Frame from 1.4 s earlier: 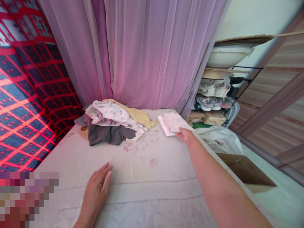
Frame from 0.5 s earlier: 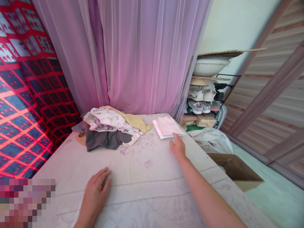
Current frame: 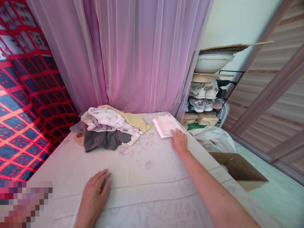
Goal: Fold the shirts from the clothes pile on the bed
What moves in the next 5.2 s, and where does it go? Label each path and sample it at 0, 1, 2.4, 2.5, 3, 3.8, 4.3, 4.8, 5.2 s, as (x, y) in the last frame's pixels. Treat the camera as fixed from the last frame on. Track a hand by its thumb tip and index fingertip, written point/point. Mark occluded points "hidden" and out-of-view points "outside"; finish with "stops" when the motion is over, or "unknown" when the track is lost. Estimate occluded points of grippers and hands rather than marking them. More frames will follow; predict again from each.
left hand: (110, 180)/(110, 175) (110, 181)/(111, 176) (107, 179)/(111, 173) (107, 179)/(111, 174) (110, 187)/(112, 174) (116, 208)/(111, 188) stops
right hand: (171, 139)/(170, 130) (171, 131)/(167, 124) (155, 176)/(150, 171) (156, 177)/(151, 172) (158, 174)/(153, 172) (159, 176)/(155, 172) (159, 178)/(156, 169) (173, 179)/(174, 163) (179, 179)/(178, 165)

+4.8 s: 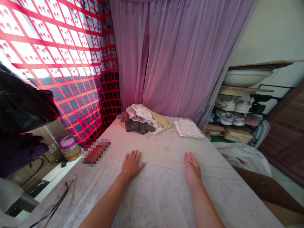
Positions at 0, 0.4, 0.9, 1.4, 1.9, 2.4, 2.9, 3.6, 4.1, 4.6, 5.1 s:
yellow camisole top: (161, 120) (161, 120) (161, 120) (161, 120) (161, 120) (161, 120) (161, 120) (161, 120) (160, 125) (159, 134) (159, 141)
right hand: (185, 161)/(188, 153) (189, 162)/(191, 154) (193, 159)/(191, 154) (192, 157)/(191, 155) (191, 157)/(191, 155) (191, 158)/(191, 156) (190, 157)/(190, 156) (163, 131)/(162, 128) unknown

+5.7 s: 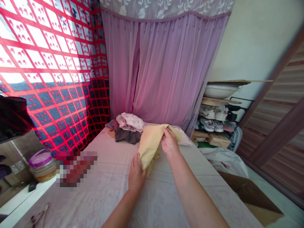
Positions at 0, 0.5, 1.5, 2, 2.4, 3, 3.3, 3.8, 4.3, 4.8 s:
yellow camisole top: (152, 142) (154, 128) (146, 154) (152, 157) (150, 166) (146, 171) (142, 169) (143, 171) stops
left hand: (144, 168)/(137, 154) (120, 113)/(119, 113) (130, 178)/(134, 164) (132, 165)/(125, 172) (131, 183)/(123, 184) (127, 148)/(124, 147) (121, 143)/(119, 141) (131, 140)/(132, 140) (133, 137)/(133, 135) (133, 147)/(133, 145)
right hand: (163, 128)/(163, 127) (190, 117)/(188, 120) (175, 161)/(174, 166) (178, 149)/(178, 151) (179, 164)/(181, 164) (168, 158)/(167, 158) (166, 161)/(165, 159) (164, 157)/(163, 159) (162, 154)/(160, 155) (157, 149)/(156, 150)

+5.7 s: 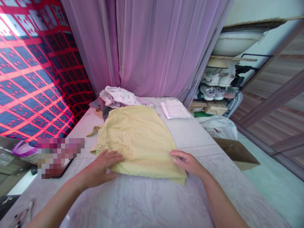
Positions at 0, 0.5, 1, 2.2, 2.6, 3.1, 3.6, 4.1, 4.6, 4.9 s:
yellow camisole top: (138, 139) (136, 136) (138, 135) (137, 132) (136, 133) (134, 134) (135, 134) stops
left hand: (116, 173)/(124, 159) (118, 155)/(121, 153) (117, 164)/(117, 166) (136, 155)/(137, 148) (138, 159)/(134, 146) (119, 161)/(121, 154) (107, 157)/(108, 160) (126, 156)/(127, 156) (133, 160)/(130, 148) (133, 160)/(131, 148)
right hand: (173, 158)/(169, 155) (162, 175)/(155, 158) (184, 165)/(175, 159) (153, 150)/(148, 145) (157, 153)/(155, 144) (164, 158)/(162, 146) (169, 157)/(165, 156) (155, 155)/(152, 152) (162, 154)/(160, 145) (162, 154)/(160, 145)

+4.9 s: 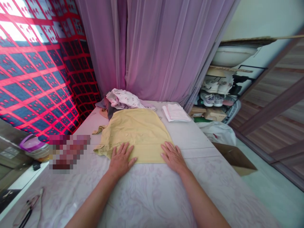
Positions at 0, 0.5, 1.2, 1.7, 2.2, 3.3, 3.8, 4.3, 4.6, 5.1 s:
left hand: (135, 158)/(133, 147) (136, 158)/(133, 147) (136, 159)/(133, 147) (136, 159)/(133, 148) (96, 149)/(97, 141) (117, 146)/(120, 141) (132, 157)/(130, 146) stops

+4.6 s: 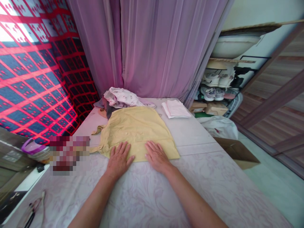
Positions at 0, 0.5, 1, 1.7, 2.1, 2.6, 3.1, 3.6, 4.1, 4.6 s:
left hand: (133, 156)/(131, 145) (135, 155)/(131, 145) (131, 155)/(128, 146) (127, 155)/(124, 146) (127, 155)/(124, 146) unknown
right hand: (148, 154)/(146, 144) (167, 150)/(167, 142) stops

